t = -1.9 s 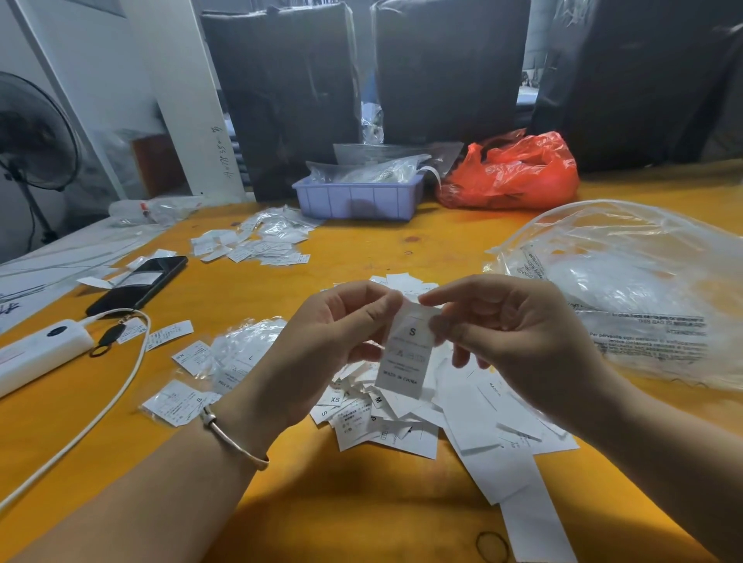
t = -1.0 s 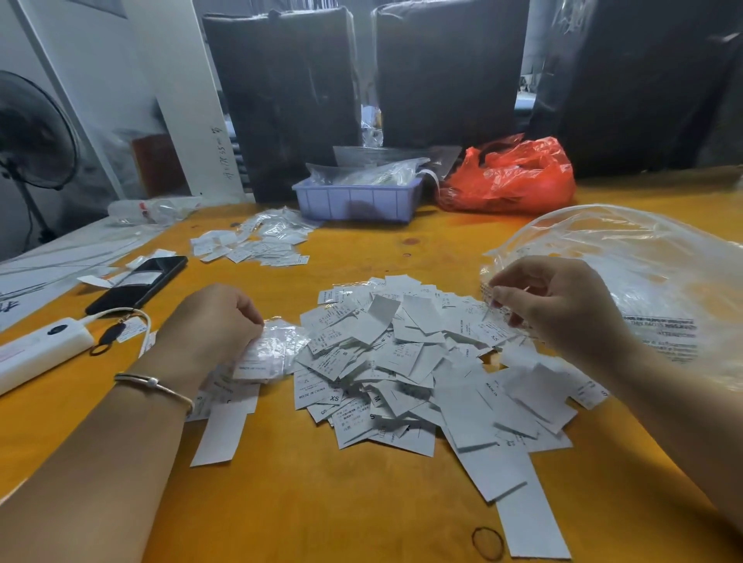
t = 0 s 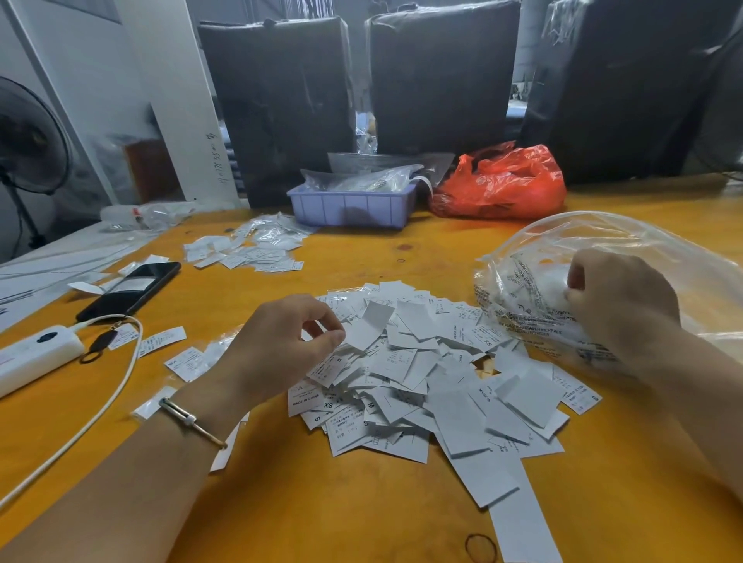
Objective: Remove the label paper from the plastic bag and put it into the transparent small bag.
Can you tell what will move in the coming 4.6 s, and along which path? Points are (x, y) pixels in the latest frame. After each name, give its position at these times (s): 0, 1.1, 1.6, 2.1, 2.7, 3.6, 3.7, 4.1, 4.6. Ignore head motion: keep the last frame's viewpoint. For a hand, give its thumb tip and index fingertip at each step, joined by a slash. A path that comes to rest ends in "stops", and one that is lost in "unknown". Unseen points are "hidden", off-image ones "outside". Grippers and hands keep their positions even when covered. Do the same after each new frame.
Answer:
small transparent bag: hidden (414, 343) (365, 296) (358, 298) (363, 299) (368, 304) (368, 304) (367, 304) (378, 311)
white paper label, size S: hidden hidden hidden hidden hidden (408, 387) (408, 387) (415, 388) (470, 294)
left hand: (343, 329)/(342, 332) (411, 342)/(415, 356) (359, 301)/(358, 300) (357, 305)/(365, 316) (357, 310)/(364, 312) (359, 313)/(363, 313) (360, 312)/(364, 314) (360, 314)/(365, 315) (379, 329)/(382, 332)
right hand: (581, 286)/(579, 287) (425, 340)/(423, 316) (384, 394)/(378, 351) (402, 366)/(412, 356) (393, 369)/(406, 371) (398, 418)/(386, 345) (393, 421)/(376, 345) (402, 393)/(406, 355) (445, 318)/(449, 310)

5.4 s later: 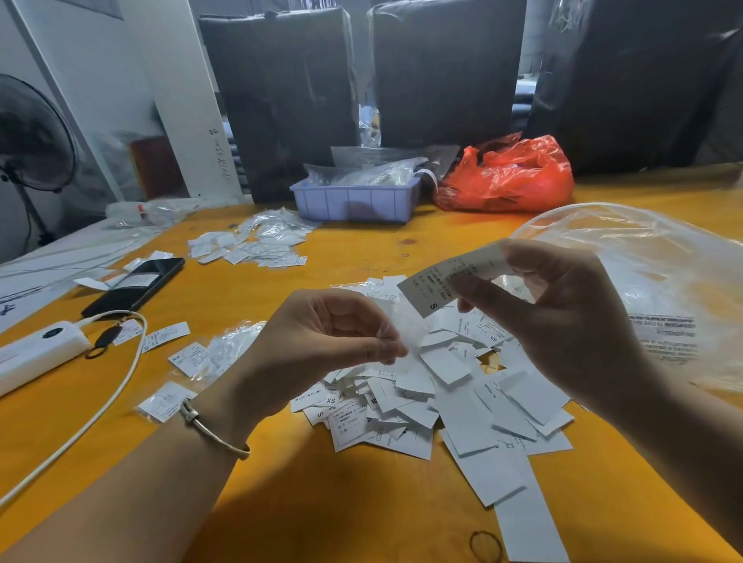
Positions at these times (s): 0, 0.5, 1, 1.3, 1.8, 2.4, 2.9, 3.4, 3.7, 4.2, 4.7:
small transparent bag: (405, 326) (405, 346) (411, 337) (391, 355) (310, 324) (267, 373) hidden hidden hidden hidden hidden
white paper label, size S: (454, 280) (442, 306) (422, 322) (394, 350) (311, 321) (267, 375) hidden hidden hidden hidden hidden
left hand: (397, 350)/(399, 336) (396, 351)/(405, 336) (400, 336)/(404, 341) (400, 332)/(405, 336) (327, 288)/(327, 292) (292, 311)/(283, 291) (349, 328)/(350, 318) (356, 336)/(355, 329) (358, 338)/(357, 331) (406, 336)/(392, 262) (395, 321)/(393, 334)
right hand: (457, 276)/(452, 280) (442, 303)/(436, 309) (440, 305)/(440, 277) (418, 323)/(413, 313) (442, 309)/(435, 297) (551, 279)/(550, 261) (583, 280)/(583, 290) (592, 286)/(572, 265) (566, 258)/(568, 242) (433, 340)/(420, 314) (429, 337)/(423, 343)

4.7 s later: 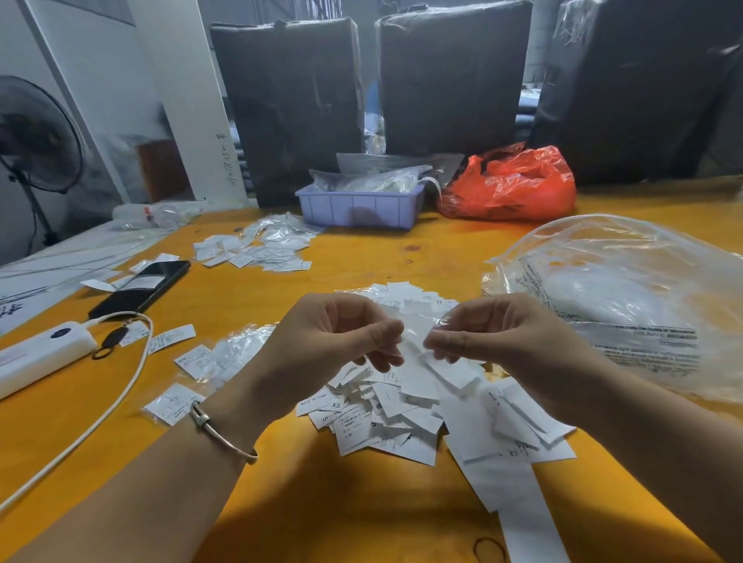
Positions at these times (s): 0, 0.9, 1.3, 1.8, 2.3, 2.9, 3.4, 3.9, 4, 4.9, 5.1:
small transparent bag: (416, 330) (375, 299) (387, 312) (402, 334) (413, 344) (413, 355) (420, 349) stops
white paper label, size XS: (453, 370) (458, 368) (452, 328) (463, 303) (455, 298) (438, 333) (437, 319) (468, 281) (485, 265) (463, 297) (460, 306)
left hand: (402, 328)/(399, 341) (377, 321)/(375, 317) (389, 323)/(387, 326) (397, 340)/(404, 337) (405, 351)/(411, 339) (413, 353)/(414, 346) (416, 349)/(423, 342) (410, 360)/(412, 347) stops
right hand: (435, 344)/(429, 350) (451, 393)/(430, 354) (454, 320)/(451, 329) (472, 316)/(460, 303) (450, 308)/(456, 256) (433, 345)/(424, 309) (421, 349)/(415, 341) (462, 297)/(451, 291) (481, 279)/(470, 239) (463, 308)/(449, 261) (460, 316)/(444, 272)

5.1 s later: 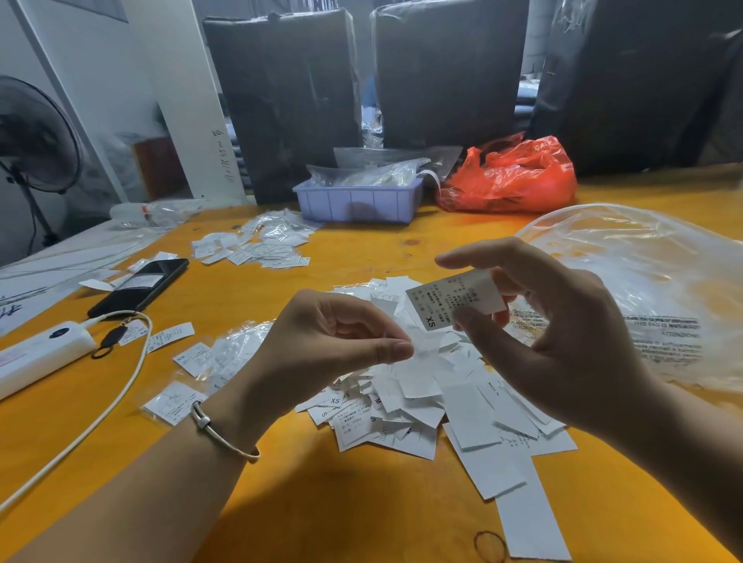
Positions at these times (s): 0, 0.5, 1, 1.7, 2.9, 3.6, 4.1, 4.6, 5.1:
small transparent bag: (419, 347) (418, 346) (417, 348) (408, 336) (286, 357) hidden hidden hidden hidden
white paper label, size XS: (456, 298) (465, 289) (445, 321) (414, 325) (284, 361) hidden hidden hidden hidden
small transparent bag: hidden hidden hidden hidden hidden (493, 282) (426, 345) (408, 326) (403, 322)
small transparent bag: hidden hidden hidden hidden hidden (495, 284) (433, 346) (470, 292) hidden
left hand: (409, 352)/(410, 340) (407, 350)/(409, 340) (408, 349)/(410, 341) (406, 332)/(410, 331) (298, 334)/(296, 334) (358, 312)/(352, 287) (417, 351)/(422, 335) (404, 341)/(404, 346) (399, 331)/(400, 343)
right hand: (457, 309)/(440, 265) (461, 302)/(454, 254) (448, 326)/(430, 302) (441, 316)/(428, 288) (578, 272)/(583, 292) (490, 264)/(491, 264) (434, 344)/(438, 327) (473, 286)/(479, 280) (579, 291)/(558, 284)

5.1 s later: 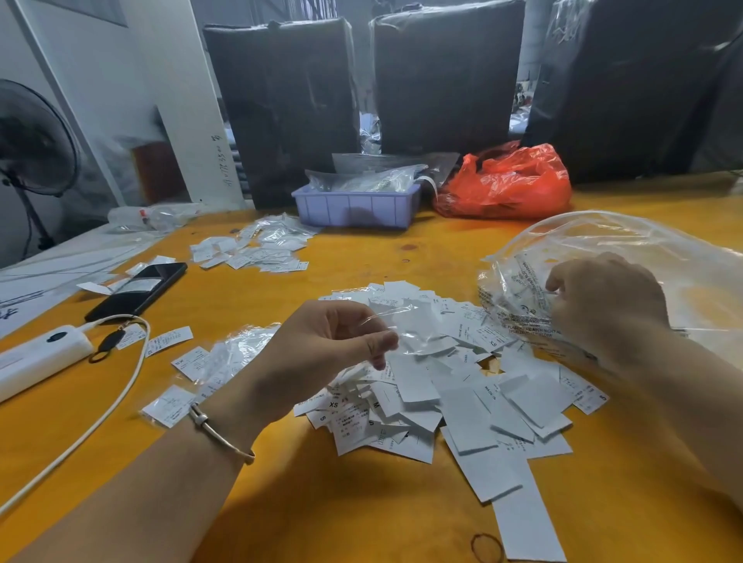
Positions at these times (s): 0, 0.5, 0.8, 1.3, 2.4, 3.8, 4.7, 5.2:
small transparent bag: (402, 326) (399, 346) (412, 335) (376, 311) (402, 327) (402, 335) stops
white paper label, size XL: (413, 378) (413, 378) (413, 378) (430, 377) (469, 299) (462, 321) (466, 322) (462, 329)
left hand: (398, 336)/(399, 348) (398, 364)/(398, 353) (405, 335)/(397, 340) (374, 320)/(374, 323) (405, 342)/(395, 342) (414, 347)/(412, 340) stops
right hand: (574, 296)/(554, 289) (404, 356)/(397, 286) (418, 343)/(423, 345) (405, 387)/(409, 383) (460, 321)/(486, 298) (457, 321)/(454, 271) (452, 320)/(452, 275) (454, 327)/(444, 283)

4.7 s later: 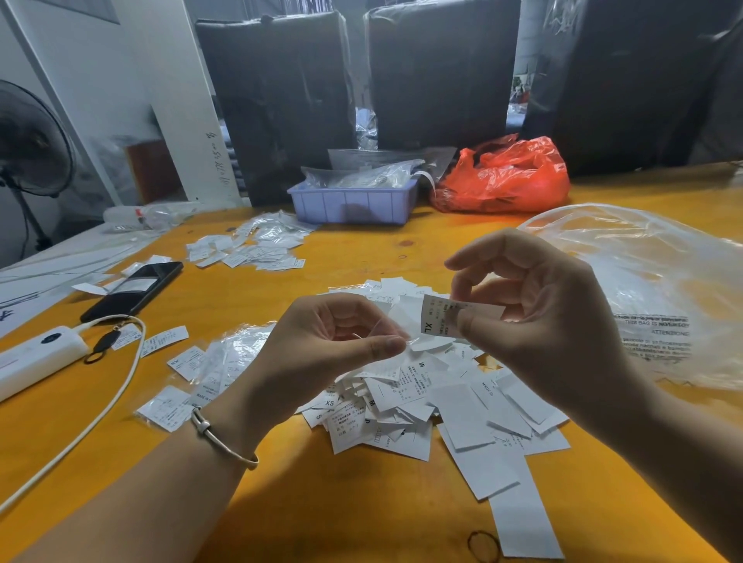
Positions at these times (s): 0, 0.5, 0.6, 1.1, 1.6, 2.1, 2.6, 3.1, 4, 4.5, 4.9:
small transparent bag: (394, 331) (394, 332) (393, 333) (409, 347) (391, 352) (381, 356) (386, 348) (409, 358) (289, 339) (282, 357) (277, 365)
white paper label, size XL: (460, 318) (456, 326) (450, 331) (429, 333) (396, 349) (382, 356) (386, 349) (411, 360) (289, 342) (282, 359) (276, 369)
left hand: (407, 345)/(406, 337) (407, 346)/(405, 337) (408, 347)/(407, 340) (412, 348)/(413, 339) (407, 339)/(405, 331) (401, 330)/(395, 327) (398, 324)/(395, 328) (401, 329)/(395, 332) (288, 314)/(287, 313) (286, 330)/(286, 325) (303, 313)/(303, 299)
right hand: (446, 316)/(446, 270) (449, 324)/(438, 278) (435, 329)/(432, 287) (414, 336)/(422, 304) (414, 326)/(405, 313) (410, 343)/(400, 321) (405, 356)/(408, 310) (425, 330)/(419, 305) (451, 319)/(447, 303) (458, 316)/(451, 304) (509, 292)/(491, 280)

